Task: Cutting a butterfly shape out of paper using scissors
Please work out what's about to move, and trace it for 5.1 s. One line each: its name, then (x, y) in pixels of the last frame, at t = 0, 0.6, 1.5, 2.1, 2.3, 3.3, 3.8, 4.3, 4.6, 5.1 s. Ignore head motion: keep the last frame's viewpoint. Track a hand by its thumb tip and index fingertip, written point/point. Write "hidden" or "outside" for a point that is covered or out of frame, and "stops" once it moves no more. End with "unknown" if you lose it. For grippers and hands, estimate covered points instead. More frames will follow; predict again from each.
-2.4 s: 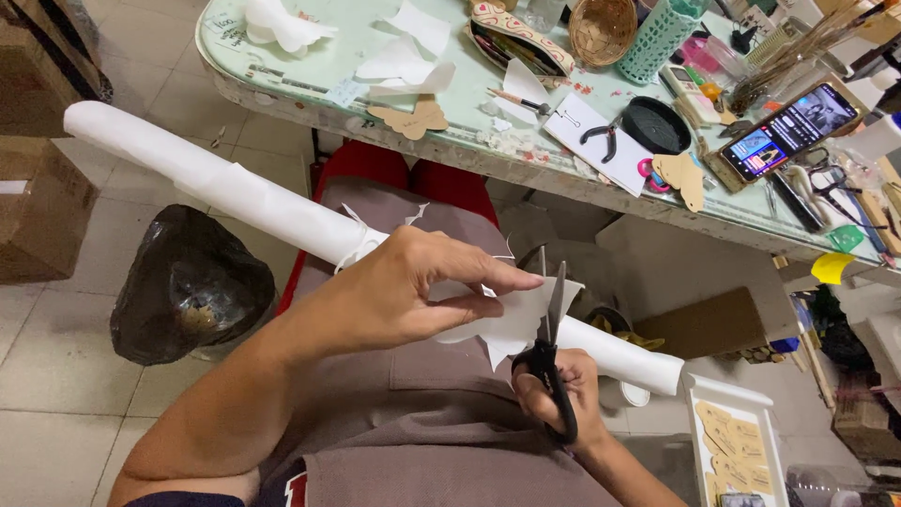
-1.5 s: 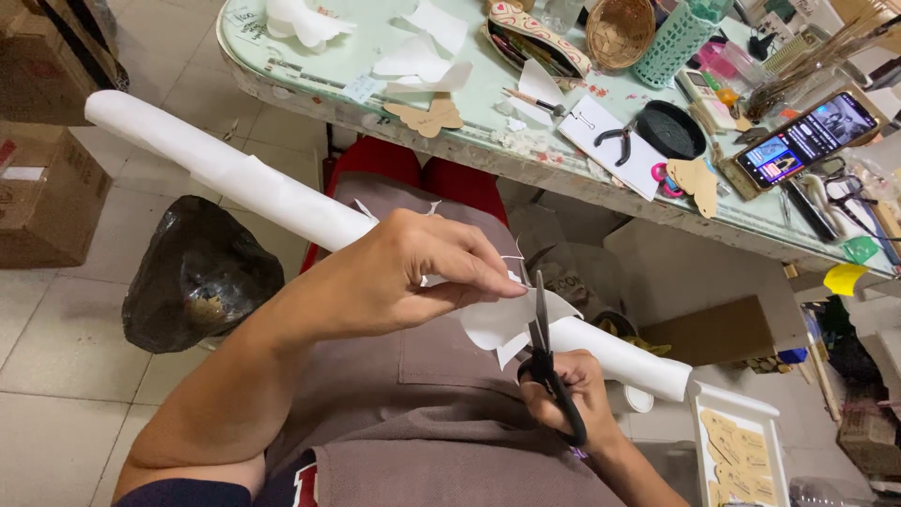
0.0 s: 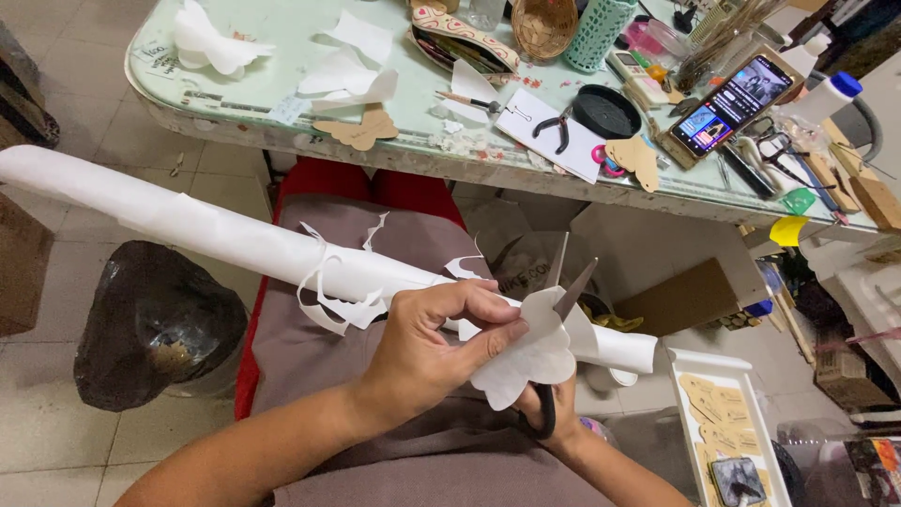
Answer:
black-handled scissors: (553, 318) (553, 307) (549, 311) (536, 320) (535, 331) (534, 336) (524, 338) (515, 345) (540, 333) (541, 319)
scalloped white paper butterfly: (529, 346) (528, 344) (518, 344) (507, 336) (502, 338) (499, 348) (481, 348) (463, 350) (485, 348) (489, 303)
left hand: (521, 329)/(515, 320) (521, 328)/(513, 320) (507, 326)/(501, 317) (505, 316)/(515, 289) (501, 320)/(518, 279) (500, 333)/(520, 306) (482, 333)/(505, 312) (460, 337)/(487, 313) (470, 321)/(474, 264) (522, 328)/(515, 285)
right hand: (501, 379)/(507, 377) (502, 376)/(516, 383) (503, 370)/(523, 395) (493, 365)/(509, 393) (491, 368)/(501, 373) (496, 368)/(512, 393) (492, 373)/(510, 388) (493, 384)/(505, 398) (504, 371)/(512, 386) (502, 340)/(502, 371)

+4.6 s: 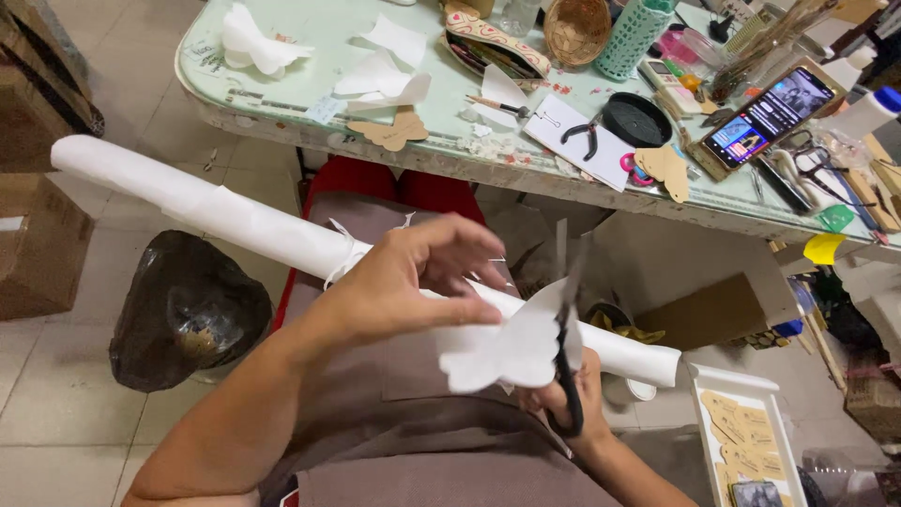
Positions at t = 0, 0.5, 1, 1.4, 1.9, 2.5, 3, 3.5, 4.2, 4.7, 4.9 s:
black-handled scissors: (563, 335) (565, 321) (551, 337) (570, 333) (568, 332) (565, 331) (551, 336) (547, 338) (545, 340) stops
scalloped white paper butterfly: (507, 348) (516, 302) (479, 295) (501, 313) (503, 315) (493, 305) (472, 297) (465, 287) (466, 289) (467, 272) (466, 270)
left hand: (499, 317)/(504, 262) (548, 327)/(541, 285) (521, 292)/(516, 300) (543, 320)/(529, 331) (548, 321)/(532, 337) (539, 320)/(540, 320) (520, 324)/(514, 332) (514, 318)/(494, 327) (510, 323)/(492, 327) (502, 314)/(494, 313) (499, 312)/(489, 310)
right hand: (526, 371)/(533, 387) (525, 340)/(523, 372) (519, 371)/(522, 398) (531, 363)/(527, 385) (529, 359)/(529, 375) (530, 359)/(522, 382) (519, 369)/(532, 398) (516, 370)/(523, 396) stops

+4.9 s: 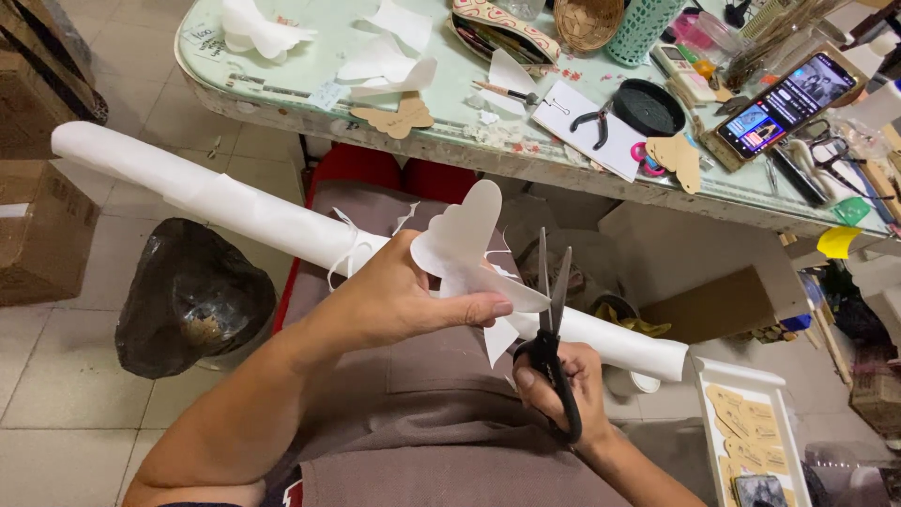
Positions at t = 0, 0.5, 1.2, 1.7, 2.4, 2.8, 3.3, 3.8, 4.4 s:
scalloped white paper butterfly: (470, 263) (477, 252) (486, 243) (482, 238) (489, 257) stops
left hand: (505, 307)/(494, 304) (501, 299)/(494, 295) (498, 290)/(479, 304) (497, 289)/(492, 287) (533, 313)/(511, 274) (532, 319)/(508, 273) (528, 322)/(503, 288) (523, 322)/(507, 293) (508, 322)/(505, 289)
right hand: (518, 370)/(530, 393) (514, 371)/(532, 398) (510, 376)/(532, 401) (517, 366)/(532, 395) (509, 368)/(516, 391) (508, 371)/(512, 385) (508, 370)/(516, 387) stops

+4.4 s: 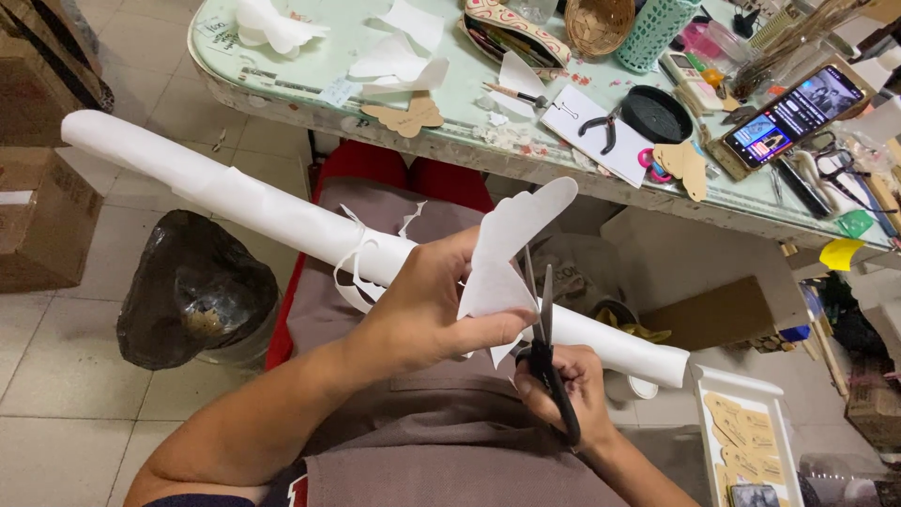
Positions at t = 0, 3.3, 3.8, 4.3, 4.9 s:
black-handled scissors: (542, 348) (618, 306) (619, 307) (626, 307) (608, 315)
scalloped white paper butterfly: (500, 261) (262, 63) hidden hidden (320, 25)
rough-cut angular white paper piece: (389, 59) hidden hidden (400, 80) (416, 66)
left hand: (521, 321)/(518, 289) (216, 59)/(197, 54) unknown
right hand: (519, 378)/(527, 391) (534, 329)/(562, 354) (536, 328)/(568, 360) (542, 323)/(572, 360) (533, 341)/(564, 359)

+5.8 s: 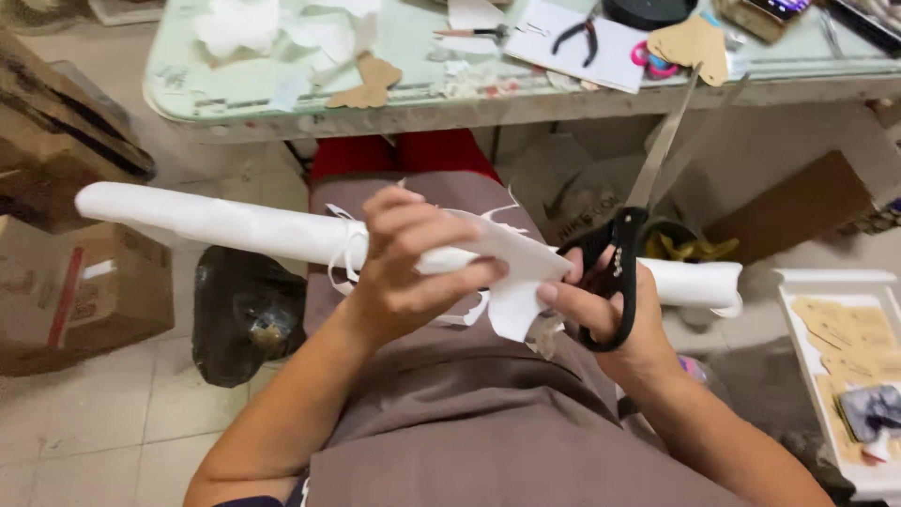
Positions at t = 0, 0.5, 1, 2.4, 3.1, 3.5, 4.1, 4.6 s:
black-handled scissors: (632, 218) (647, 236) (586, 260) (619, 214) (501, 286) (500, 295) (509, 300) (516, 301)
rough-cut angular white paper piece: (510, 265) (516, 241) (484, 226) (523, 218) (393, 177) (404, 188) (397, 193) (393, 202)
left hand: (499, 257)/(497, 267) (514, 275)/(524, 231) (466, 275)/(492, 224) (500, 265)/(479, 258) (411, 251)/(386, 167) (415, 269)/(388, 168) (407, 279)/(387, 175) (396, 284)/(380, 179)
right hand: (545, 294)/(575, 292) (545, 288)/(577, 292) (521, 303)/(533, 299) (541, 252)/(555, 270) (478, 342)/(489, 337) (479, 346)/(497, 350) (486, 342)/(505, 359) (498, 343)/(520, 356)

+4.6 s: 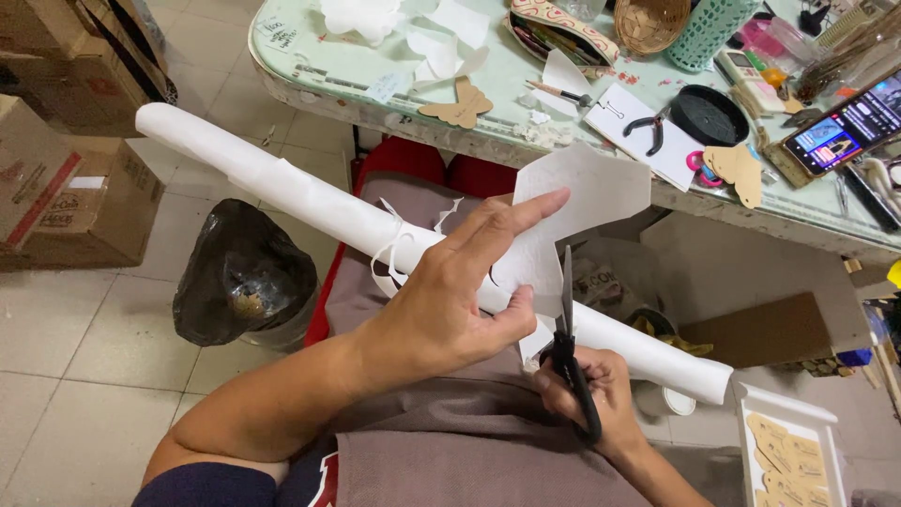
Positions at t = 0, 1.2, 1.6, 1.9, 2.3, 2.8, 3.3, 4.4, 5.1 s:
black-handled scissors: (565, 339) (564, 333) (570, 333) (581, 336) (587, 340) (591, 345) (588, 337) (588, 346) (587, 349)
rough-cut angular white paper piece: (556, 218) (562, 218) (585, 238) (605, 263) (603, 265) (607, 267) (588, 274) (597, 283) (597, 280)
left hand: (520, 290)/(561, 196) (528, 281)/(549, 200) (539, 274)/(559, 223) (555, 292)/(580, 246) (553, 291)/(583, 246) (562, 296)/(587, 252) (572, 299)/(564, 269) (573, 314)/(570, 283) (569, 313)/(566, 283)

